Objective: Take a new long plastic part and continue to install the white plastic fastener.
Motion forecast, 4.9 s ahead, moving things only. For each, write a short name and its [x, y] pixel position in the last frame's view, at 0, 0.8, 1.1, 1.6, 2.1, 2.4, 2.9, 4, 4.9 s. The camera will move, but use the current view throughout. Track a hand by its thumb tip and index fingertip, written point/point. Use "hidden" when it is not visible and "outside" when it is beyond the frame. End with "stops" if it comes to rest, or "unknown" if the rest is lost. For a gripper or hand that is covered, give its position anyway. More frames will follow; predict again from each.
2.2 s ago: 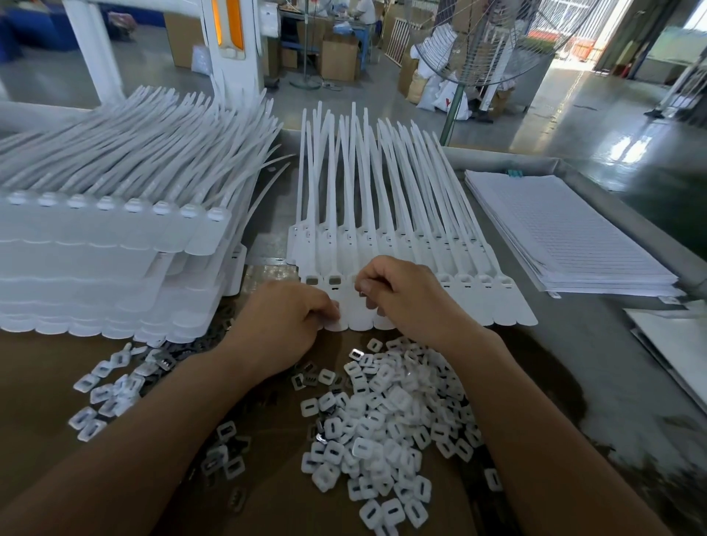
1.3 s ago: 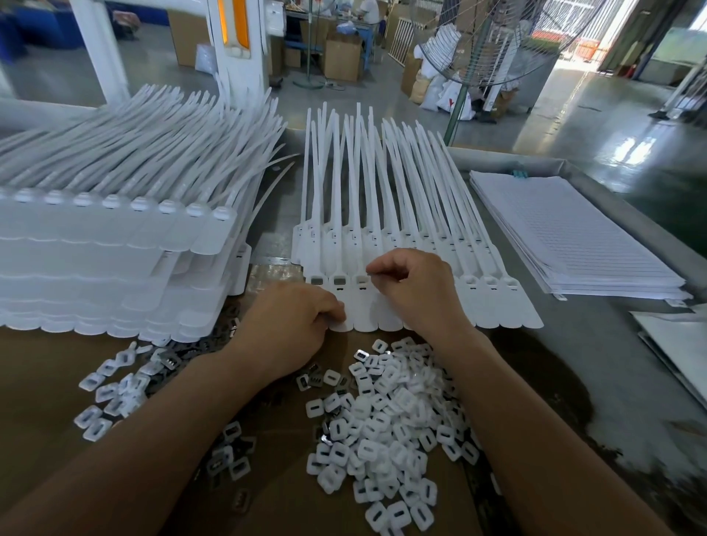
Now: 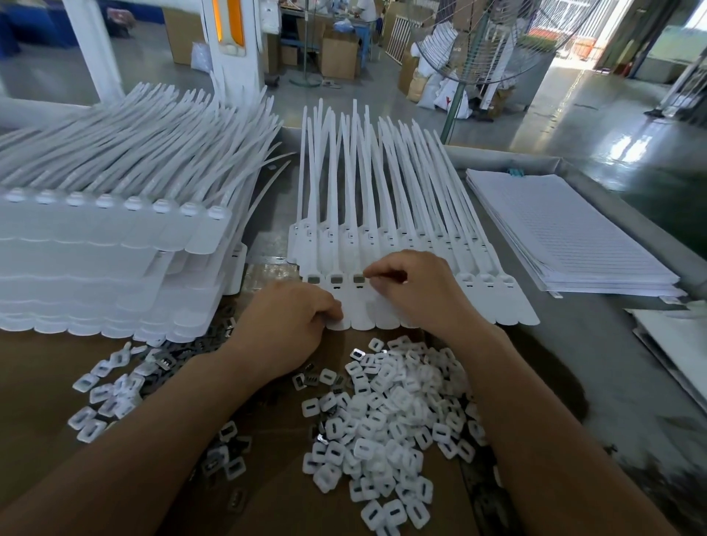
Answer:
small metal clip: [358, 355] [355, 355] [356, 354] [363, 300] [382, 275] stops
right hand: [370, 275]/[357, 269] [350, 355]/[344, 351] [353, 358]/[353, 349] [361, 303]/[353, 299] [386, 269]/[376, 265] [382, 272]/[374, 269] [388, 275]/[379, 270] [340, 349]/[328, 342] [348, 310]/[349, 312]

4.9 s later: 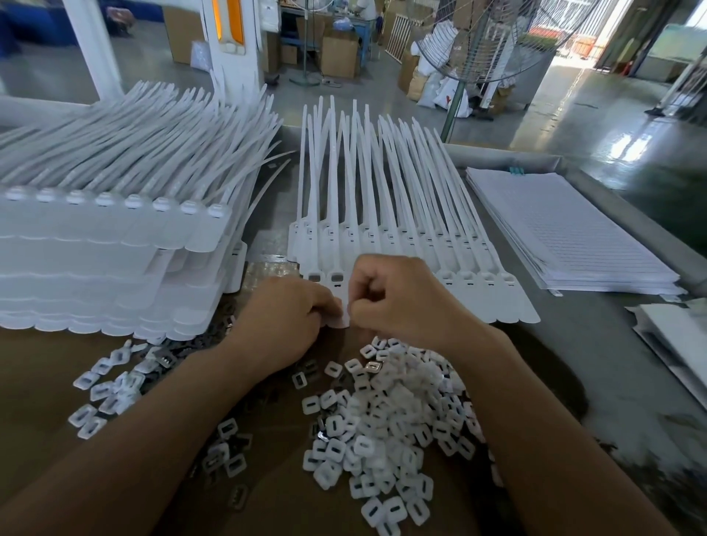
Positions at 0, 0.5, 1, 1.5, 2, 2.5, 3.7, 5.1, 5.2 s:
small metal clip: hidden [413, 256] [403, 277] [405, 279] [404, 278] hidden hidden [405, 277] [405, 277]
small metal clip: hidden hidden hidden hidden hidden hidden [361, 293] [424, 279] [424, 279]
right hand: [348, 308]/[350, 310] [408, 256]/[406, 245] [407, 271]/[392, 273] [407, 271]/[397, 274] [400, 271]/[401, 265] [387, 267]/[387, 268] [354, 296]/[361, 294] [422, 274]/[421, 273] [423, 274]/[421, 273]

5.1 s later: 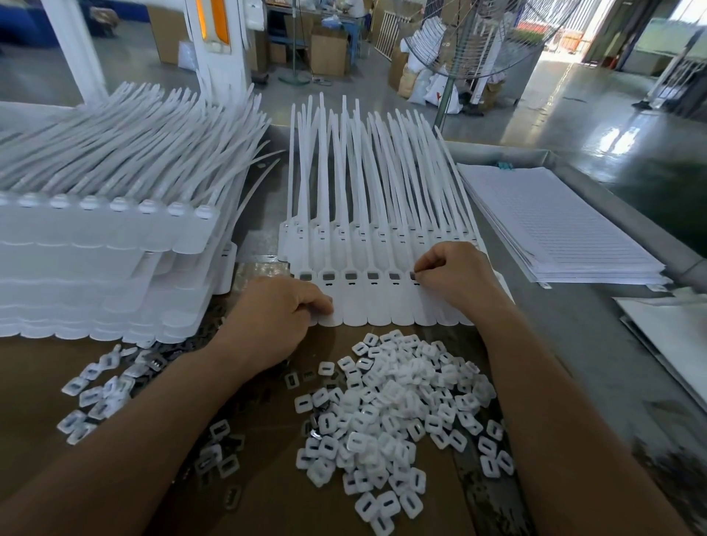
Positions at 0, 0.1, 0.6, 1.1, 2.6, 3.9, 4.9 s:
small metal clip: hidden hidden hidden hidden [450, 248] [434, 275] [435, 275]
left hand: [309, 299]/[337, 300] [308, 300]/[336, 301] [290, 297]/[337, 294] [287, 293]/[333, 291] [297, 296]/[337, 297] [293, 298]/[334, 299] [298, 299]/[336, 297]
right hand: [412, 270]/[411, 270] [413, 270]/[411, 270] [340, 316]/[330, 313] [287, 365]/[258, 351] [448, 240]/[442, 242] [429, 275]/[429, 267] [437, 276]/[425, 282]

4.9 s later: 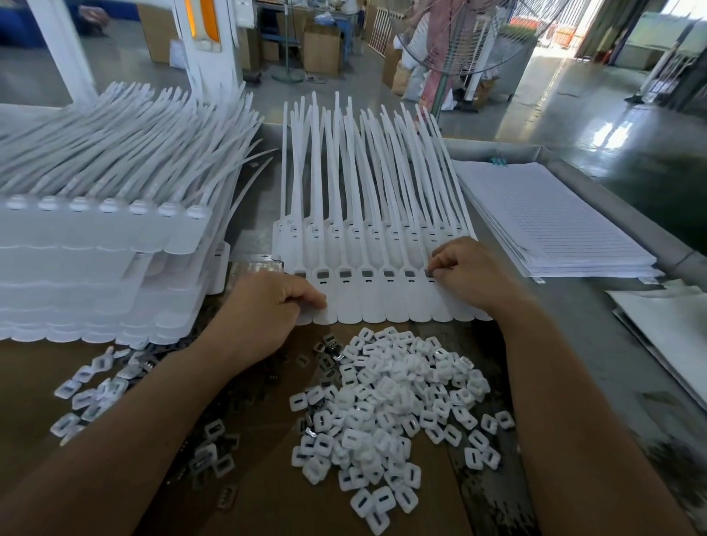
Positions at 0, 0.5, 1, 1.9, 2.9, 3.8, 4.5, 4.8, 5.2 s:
small metal clip: hidden hidden hidden [336, 319] [408, 286] [459, 258] [451, 273] [451, 270] hidden
right hand: [432, 272]/[420, 279] [426, 254]/[423, 252] [328, 328]/[314, 324] [334, 311]/[324, 311] [408, 297]/[404, 287] [464, 250]/[450, 253] [444, 271]/[450, 265] [451, 261]/[446, 261] [400, 290]/[404, 286]

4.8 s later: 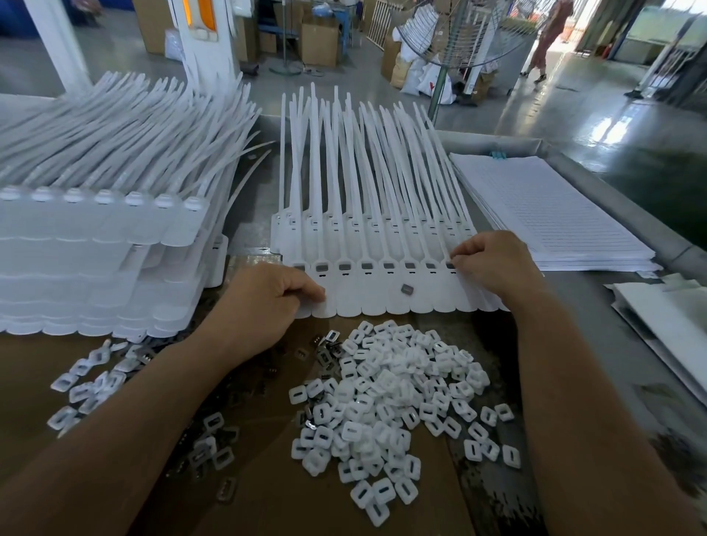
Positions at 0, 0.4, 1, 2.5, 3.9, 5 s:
small metal clip: [408, 290] [407, 287] [408, 266] [469, 269] stops
small metal clip: hidden hidden hidden hidden [347, 303] [491, 268]
right hand: [450, 255]/[445, 255] [400, 284]/[404, 280] [405, 269]/[407, 274] [460, 268]/[465, 261] [344, 297]/[340, 301] [495, 264]/[483, 265]

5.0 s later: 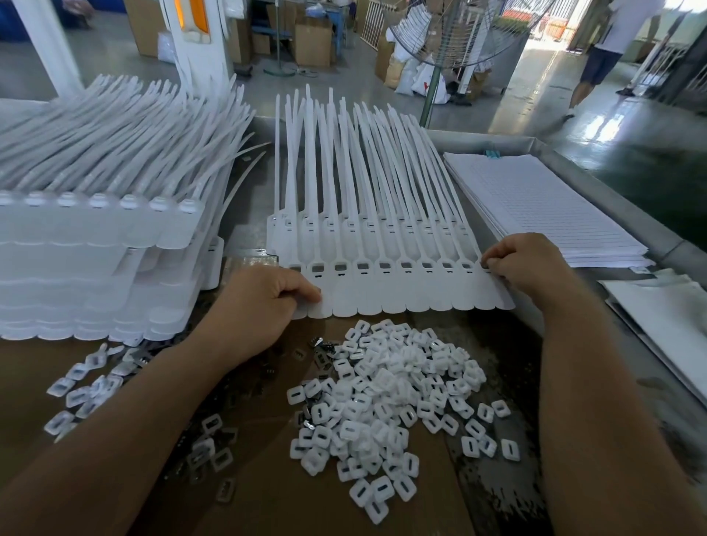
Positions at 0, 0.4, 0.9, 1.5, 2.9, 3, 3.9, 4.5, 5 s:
left hand: [291, 290]/[326, 289] [290, 289]/[325, 287] [293, 289]/[323, 286] [299, 295]/[327, 295] [309, 312]/[340, 296] [312, 312]/[339, 296] [321, 309]/[344, 292] [324, 311]/[344, 297] [322, 313]/[340, 300]
right hand: [490, 261]/[478, 263] [492, 259]/[479, 255] [481, 262]/[482, 264] [478, 235]/[473, 229] [358, 309]/[359, 307] [363, 290]/[365, 288] [300, 253]/[293, 248] [301, 258]/[290, 261] [306, 259]/[295, 255]

